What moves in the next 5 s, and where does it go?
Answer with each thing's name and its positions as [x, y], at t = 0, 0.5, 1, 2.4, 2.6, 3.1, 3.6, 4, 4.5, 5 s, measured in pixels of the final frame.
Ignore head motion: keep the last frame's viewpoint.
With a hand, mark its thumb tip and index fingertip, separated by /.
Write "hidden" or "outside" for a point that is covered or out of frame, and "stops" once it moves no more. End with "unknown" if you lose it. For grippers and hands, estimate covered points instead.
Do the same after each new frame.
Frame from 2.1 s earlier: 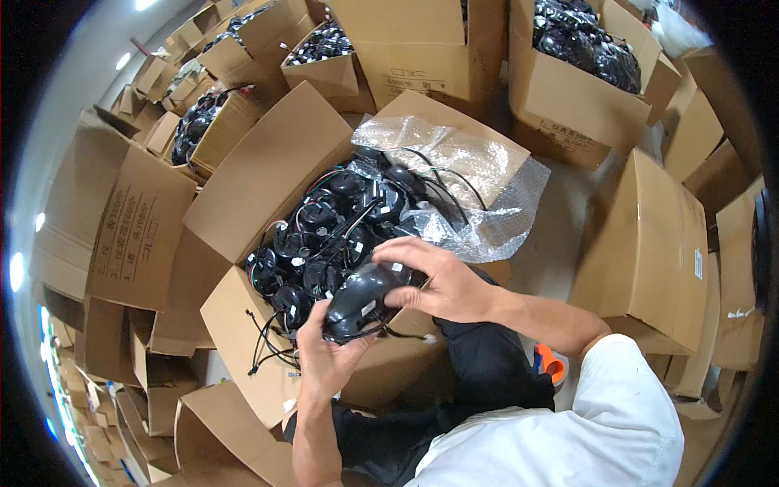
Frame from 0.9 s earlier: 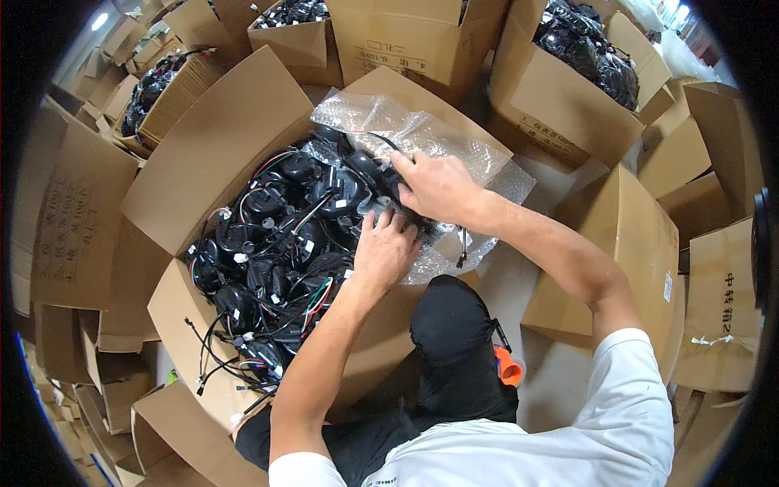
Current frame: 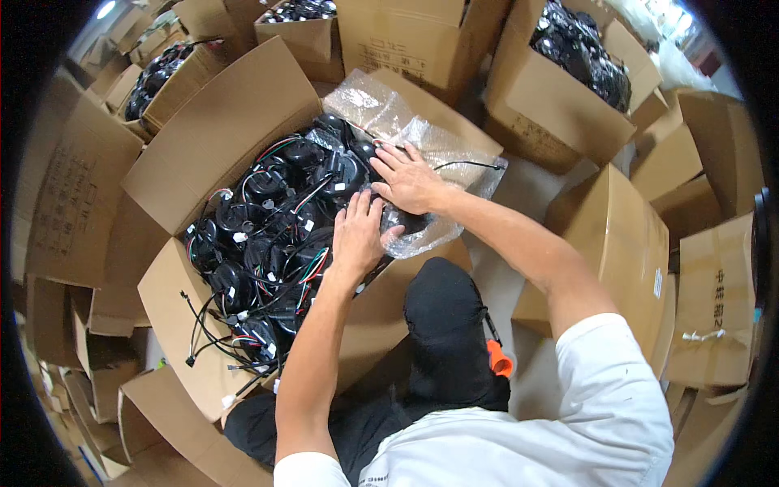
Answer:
black plastic housing with wires: hidden hidden hidden [238, 468] [169, 483] [202, 458] [401, 166] [399, 227] [390, 241] [395, 236]
bubble wrap sheet: [426, 152] [428, 150] [414, 141] stops
left hand: [396, 230]/[379, 198] [383, 233]/[371, 194] [386, 231]/[376, 212] [241, 470]/[238, 466] [180, 482]/[169, 476] [239, 481]/[177, 449] [407, 259]/[389, 240] [412, 276]/[404, 259] [412, 275]/[406, 261] [399, 287]/[393, 268]
right hand: [376, 184]/[374, 153] [397, 254]/[424, 240] [398, 245]/[419, 237] [349, 245]/[360, 238] [244, 362]/[241, 347] [253, 469]/[178, 432] [430, 172]/[401, 143] [416, 234]/[402, 209] [363, 254]/[350, 206] [389, 217]/[383, 202]

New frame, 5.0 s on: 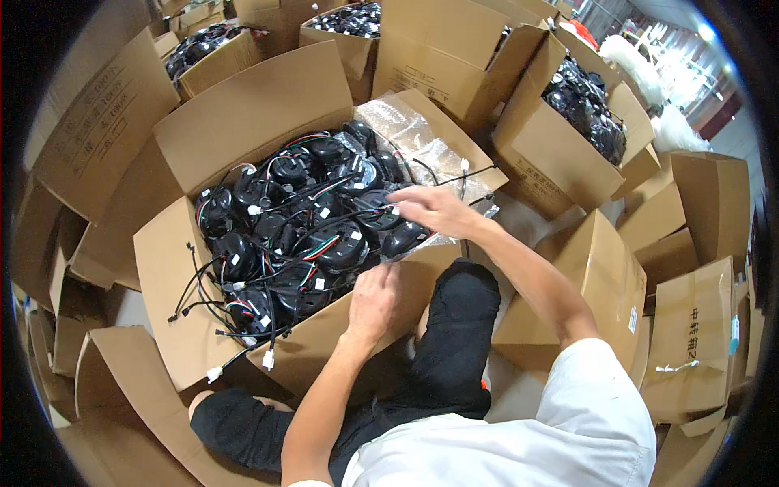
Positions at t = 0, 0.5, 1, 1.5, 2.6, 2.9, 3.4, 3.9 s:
cardboard box of black parts: [304, 231] [304, 231] [304, 231] [304, 231] [283, 242] [284, 245] [275, 234] [275, 234]
left hand: [400, 284]/[399, 264] [443, 247]/[446, 198] [449, 190]/[438, 178] [409, 167]/[368, 139] [320, 261]/[323, 253] [284, 364]/[282, 363] [227, 338]/[211, 341] [200, 247]/[210, 243]
right hand: [407, 214]/[401, 202] [463, 257]/[473, 232] [513, 210]/[512, 209] [420, 218]/[423, 190] [371, 239]/[358, 201] [344, 234]/[334, 194] [307, 335]/[306, 318] [261, 351]/[230, 322]

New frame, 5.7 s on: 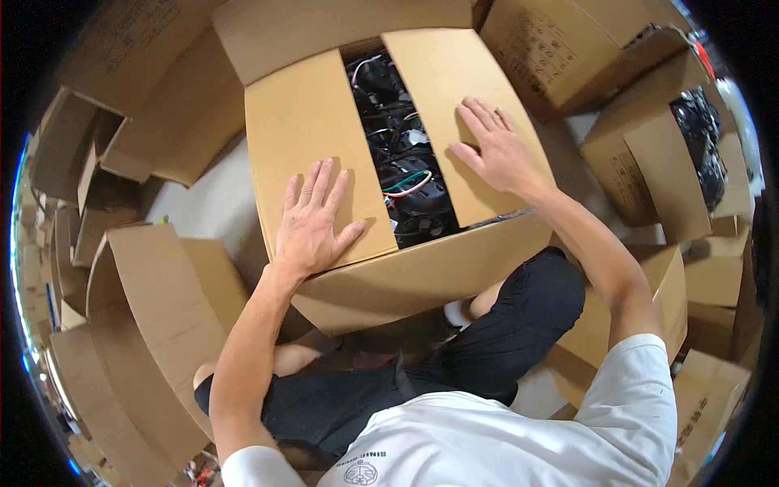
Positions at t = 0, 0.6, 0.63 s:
left hand: [350, 219]/[334, 169] [300, 304]/[306, 267] [306, 307]/[309, 267]
right hand: [452, 149]/[464, 109] [516, 173]/[539, 178] [519, 174]/[540, 179]

